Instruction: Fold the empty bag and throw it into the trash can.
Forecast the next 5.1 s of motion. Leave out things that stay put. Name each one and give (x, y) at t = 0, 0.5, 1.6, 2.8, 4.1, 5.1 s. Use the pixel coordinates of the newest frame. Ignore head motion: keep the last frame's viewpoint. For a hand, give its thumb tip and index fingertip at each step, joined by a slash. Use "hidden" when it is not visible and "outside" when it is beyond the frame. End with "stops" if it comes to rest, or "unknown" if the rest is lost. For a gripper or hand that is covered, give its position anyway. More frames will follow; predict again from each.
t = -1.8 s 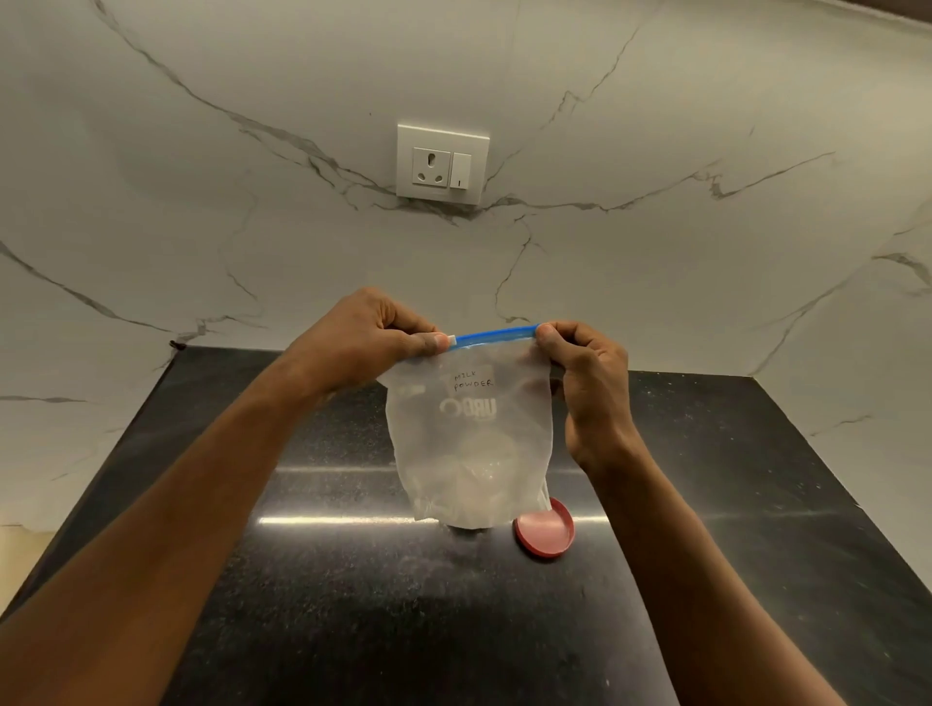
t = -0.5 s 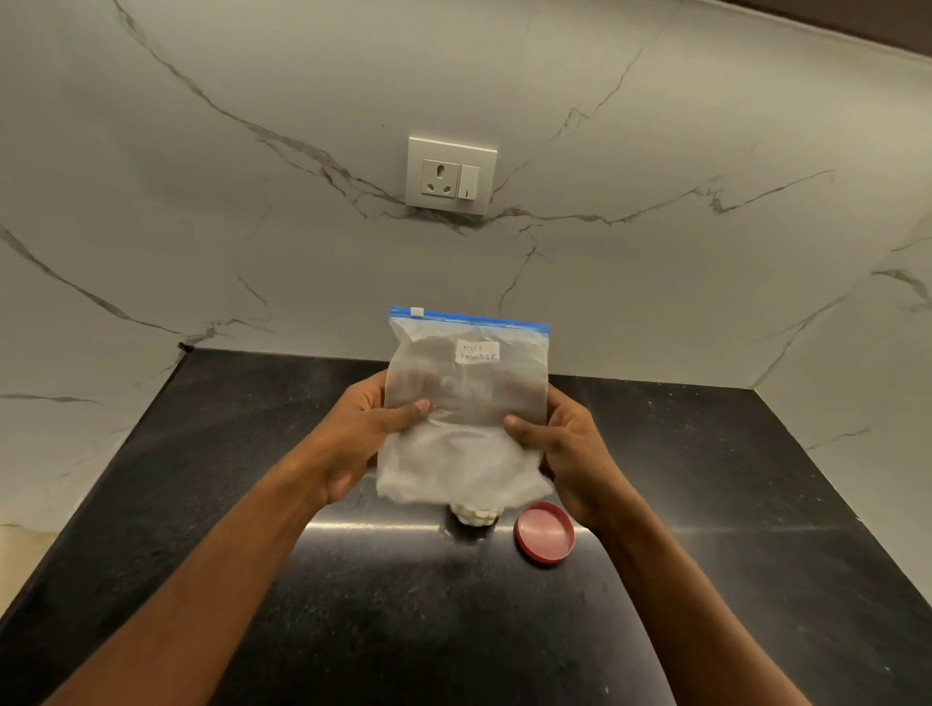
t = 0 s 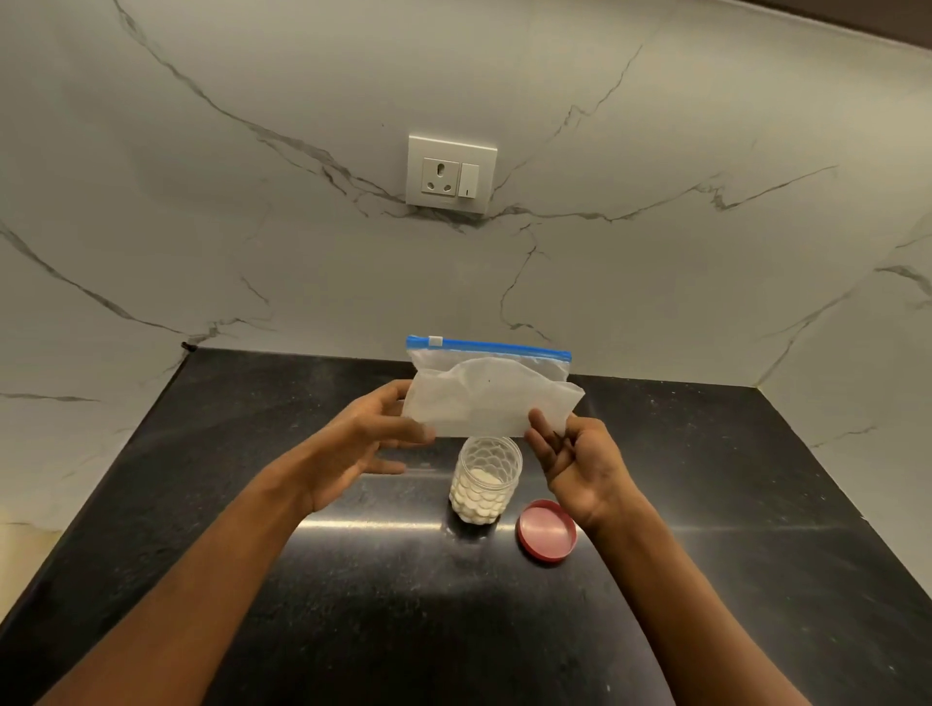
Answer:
clear zip bag with blue seal: (489, 390) (480, 392) (445, 429) (466, 446) outside outside
left hand: (429, 431)/(440, 389) (441, 375)/(446, 372) (452, 416)/(459, 406) (452, 452)/(434, 404) outside outside
right hand: (550, 422)/(540, 408) (492, 412)/(494, 385) (451, 460)/(450, 387) (489, 445)/(488, 422) outside outside

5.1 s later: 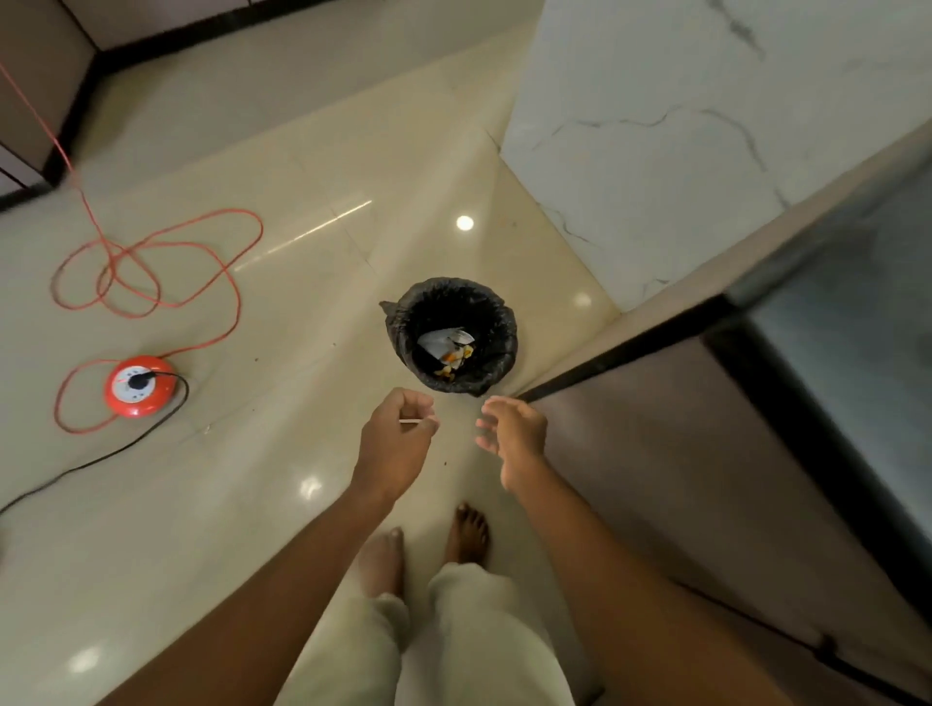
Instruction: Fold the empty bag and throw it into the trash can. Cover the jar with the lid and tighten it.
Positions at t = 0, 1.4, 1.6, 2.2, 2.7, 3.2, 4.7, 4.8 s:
left hand: (428, 421)/(431, 410) outside outside outside outside outside outside outside
right hand: (489, 411)/(488, 406) outside outside outside outside outside outside outside

